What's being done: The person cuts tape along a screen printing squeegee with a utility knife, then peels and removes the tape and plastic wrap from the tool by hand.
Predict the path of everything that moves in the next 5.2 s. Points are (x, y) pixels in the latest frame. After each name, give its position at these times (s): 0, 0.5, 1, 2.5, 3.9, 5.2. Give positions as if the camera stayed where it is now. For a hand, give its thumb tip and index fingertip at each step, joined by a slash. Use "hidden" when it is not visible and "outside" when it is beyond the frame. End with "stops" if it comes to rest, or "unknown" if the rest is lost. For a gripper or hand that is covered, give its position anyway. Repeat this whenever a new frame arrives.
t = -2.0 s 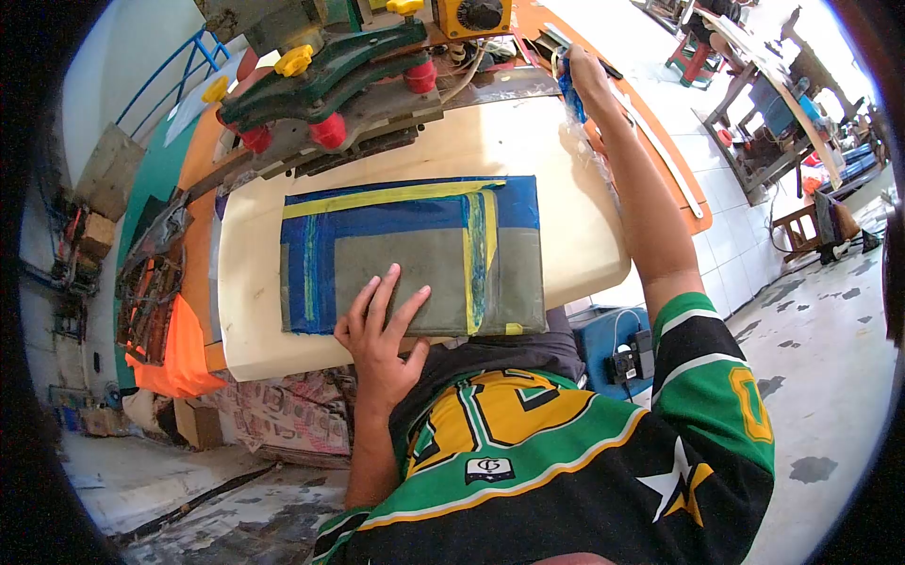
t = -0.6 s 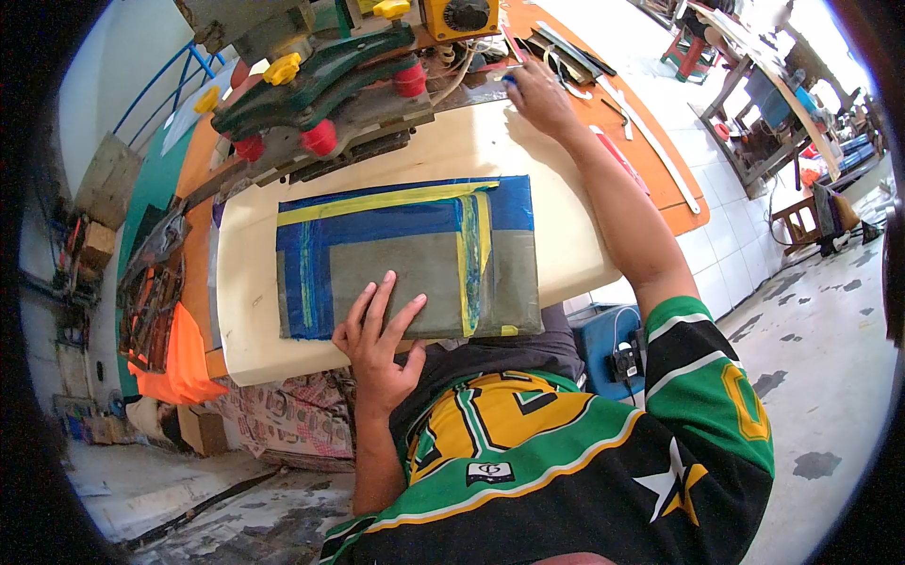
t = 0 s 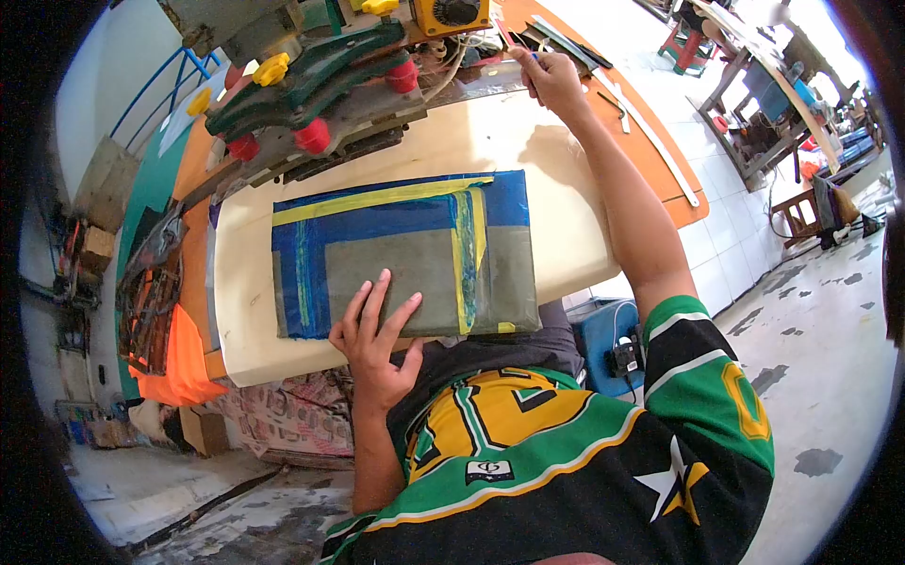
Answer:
crumpled blue tape wad: (518, 66) (519, 75) (519, 85) stops
long blue and yellow tape strip: (386, 189) (386, 189) (386, 189) (483, 167) (469, 173) (449, 158)
left hand: (415, 344)/(418, 300) (418, 354)/(418, 310) (486, 234)/(480, 187) (480, 148)/(473, 155) (463, 168)/(444, 178) (447, 150)/(435, 163)
right hand: (511, 53)/(528, 86) (521, 50)/(514, 62) (501, 82)/(487, 43) (480, 110)/(500, 128) (486, 172)/(496, 172) (490, 200)/(501, 200)

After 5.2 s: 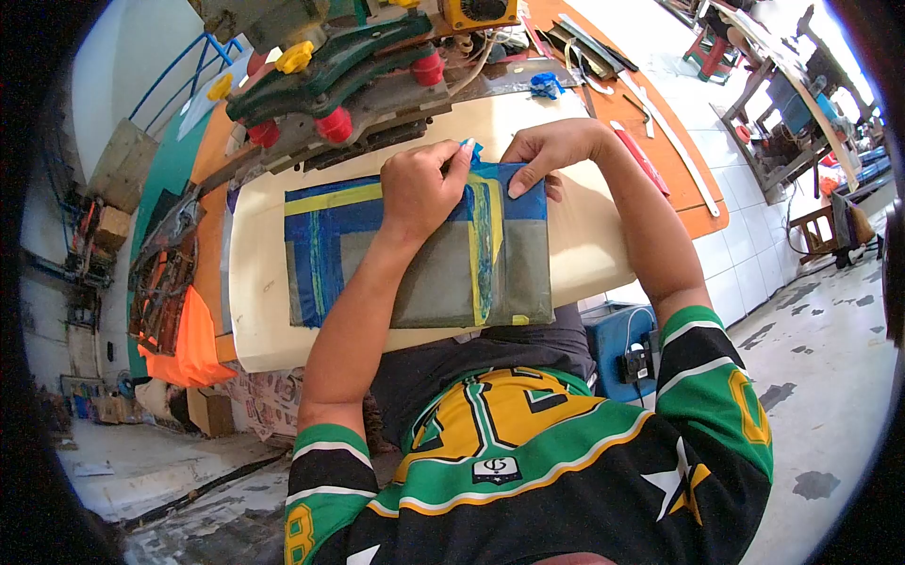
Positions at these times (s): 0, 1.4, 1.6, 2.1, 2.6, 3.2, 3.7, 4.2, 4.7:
long blue and yellow tape strip: (472, 153) (455, 152) (453, 157) (456, 151) stops
left hand: (471, 145)/(458, 157) (449, 130)/(439, 139) stops
right hand: (511, 197)/(522, 198) (472, 176)/(484, 158) (477, 168)/(479, 157) (478, 160)/(480, 147) (479, 145)/(480, 136) (466, 156)/(477, 145) (470, 154)/(474, 140) (465, 136)/(477, 134) (501, 98)/(485, 96)

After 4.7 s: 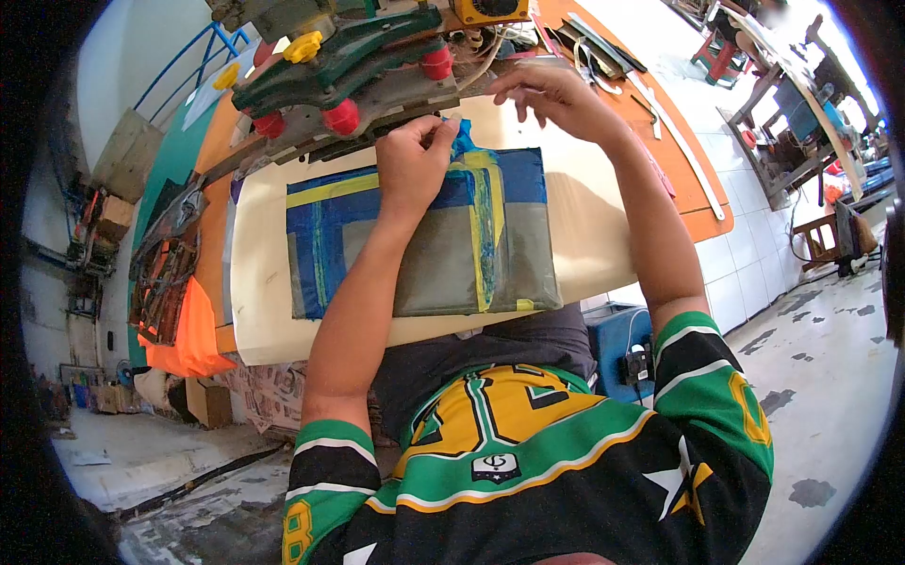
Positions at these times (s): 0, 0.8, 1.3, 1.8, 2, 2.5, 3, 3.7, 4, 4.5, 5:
taped rectangular grey printing panel: (421, 237) (421, 237) (421, 237) (421, 237) (421, 237) (421, 237) (421, 237) (420, 240) (418, 235) (396, 245) (394, 257)
long blue and yellow tape strip: (462, 140) (461, 139) (461, 139) (462, 142) (462, 142) (464, 142) (464, 143) (463, 139) (464, 132) (426, 144) (432, 184)
small blue tape scrap: hidden hidden (512, 153) (525, 148) (540, 145) (611, 86) (544, 138) hidden hidden hidden hidden
left hand: (456, 120)/(444, 131) (453, 118)/(443, 134) (454, 118)/(444, 130) (456, 121)/(443, 130) (454, 120)/(443, 133) (454, 123)/(444, 133) (455, 120)/(445, 135) (458, 119)/(447, 133) (456, 118)/(446, 132) (418, 149)/(405, 159) (430, 197)/(414, 207)
right hand: (510, 94)/(494, 92) (488, 136)/(494, 133) (511, 156)/(496, 143) (535, 149)/(533, 141) (548, 145)/(548, 138) (618, 59)/(615, 63) (523, 144)/(514, 134) (491, 179)/(505, 164) (496, 193)/(513, 165) (500, 219)/(511, 166) (506, 232)/(517, 181)

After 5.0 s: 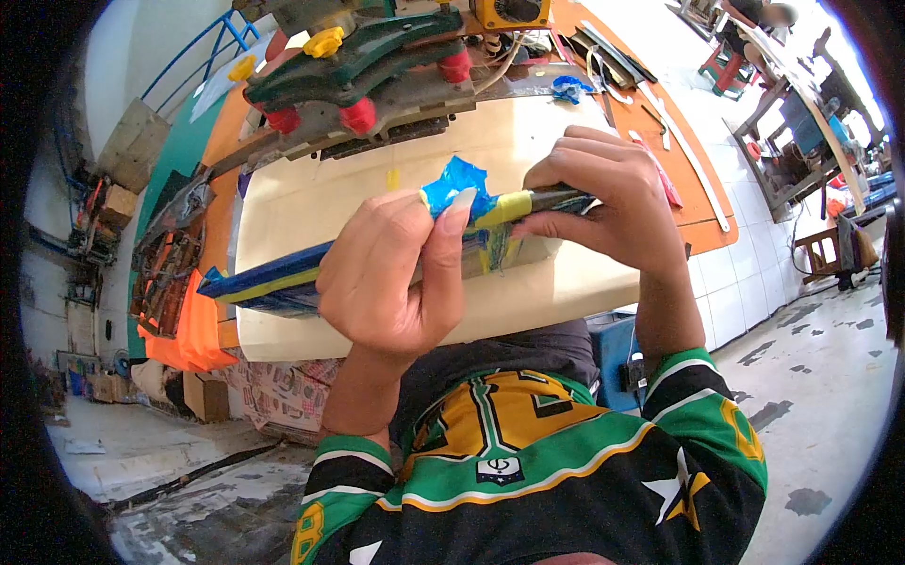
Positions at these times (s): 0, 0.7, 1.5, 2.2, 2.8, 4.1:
taped rectangular grey printing panel: (410, 258) (424, 294) (437, 325) (436, 324) (424, 295) (394, 271)
long blue and yellow tape strip: (457, 188) (463, 282) (478, 331) (468, 309) (455, 245) (204, 306)
left hand: (454, 201)/(438, 210) (447, 292)/(439, 298) (483, 334)/(455, 341) (468, 317)/(452, 327) (446, 243)/(423, 263) (136, 339)/(142, 314)
right hand: (523, 238)/(536, 188) (542, 311)/(563, 275) (590, 330)/(542, 311) (503, 317)/(500, 296) (529, 209)/(507, 217) (494, 266)/(536, 230)

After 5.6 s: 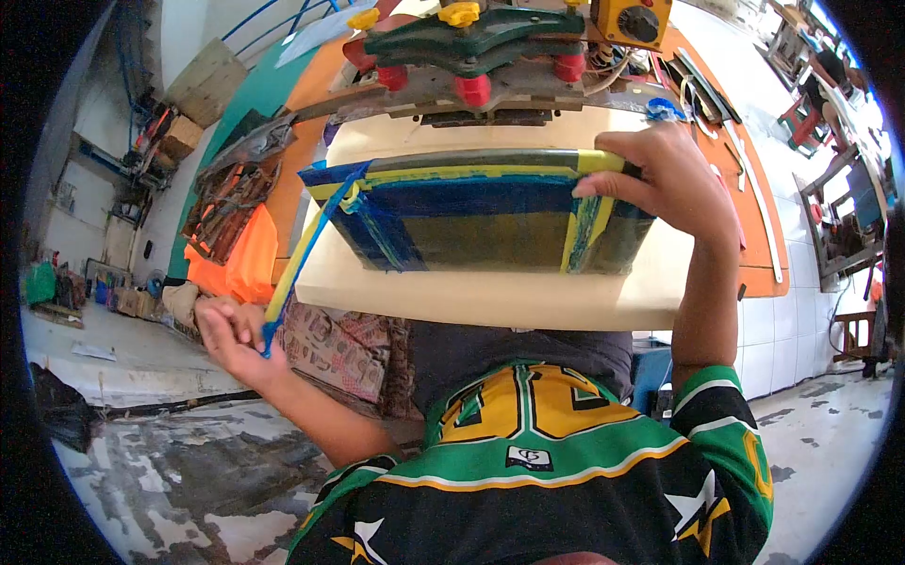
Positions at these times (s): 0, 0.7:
taped rectangular grey printing panel: (474, 209) (471, 232)
long blue and yellow tape strip: (301, 254) (402, 312)
left hand: (202, 311)/(223, 312) (348, 215)/(335, 231)
right hand: (581, 191)/(613, 167) (586, 236)/(633, 210)

